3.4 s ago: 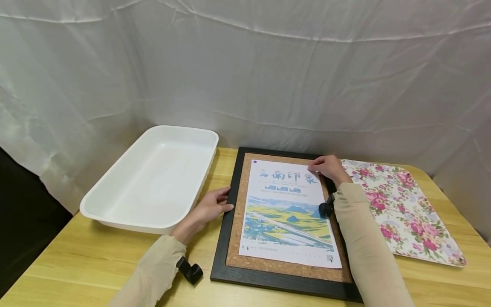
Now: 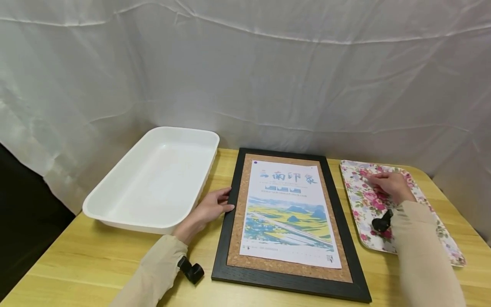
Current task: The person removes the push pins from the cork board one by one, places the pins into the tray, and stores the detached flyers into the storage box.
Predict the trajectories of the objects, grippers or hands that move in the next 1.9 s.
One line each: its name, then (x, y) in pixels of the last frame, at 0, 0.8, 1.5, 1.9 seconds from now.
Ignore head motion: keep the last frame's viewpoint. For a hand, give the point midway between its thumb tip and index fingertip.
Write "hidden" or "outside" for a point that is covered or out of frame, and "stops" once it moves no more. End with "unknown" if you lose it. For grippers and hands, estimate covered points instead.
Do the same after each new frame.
right hand: (370, 178) (369, 178) (362, 165) (340, 156)

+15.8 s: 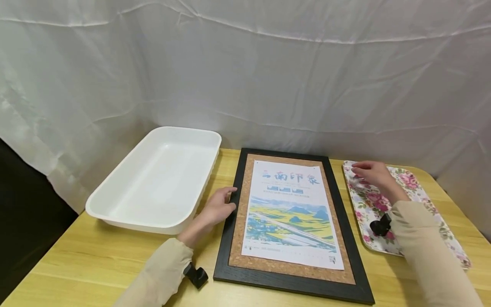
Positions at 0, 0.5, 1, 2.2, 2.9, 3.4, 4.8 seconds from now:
printed landscape flyer: (289, 211) (289, 211) (290, 210) (290, 209) (288, 204) (289, 196) hidden
left hand: (237, 195) (246, 210) (250, 226) (254, 226) (249, 224) (248, 217) unknown
right hand: (353, 167) (327, 171) (322, 170) (320, 170) (320, 167) (321, 160) unknown

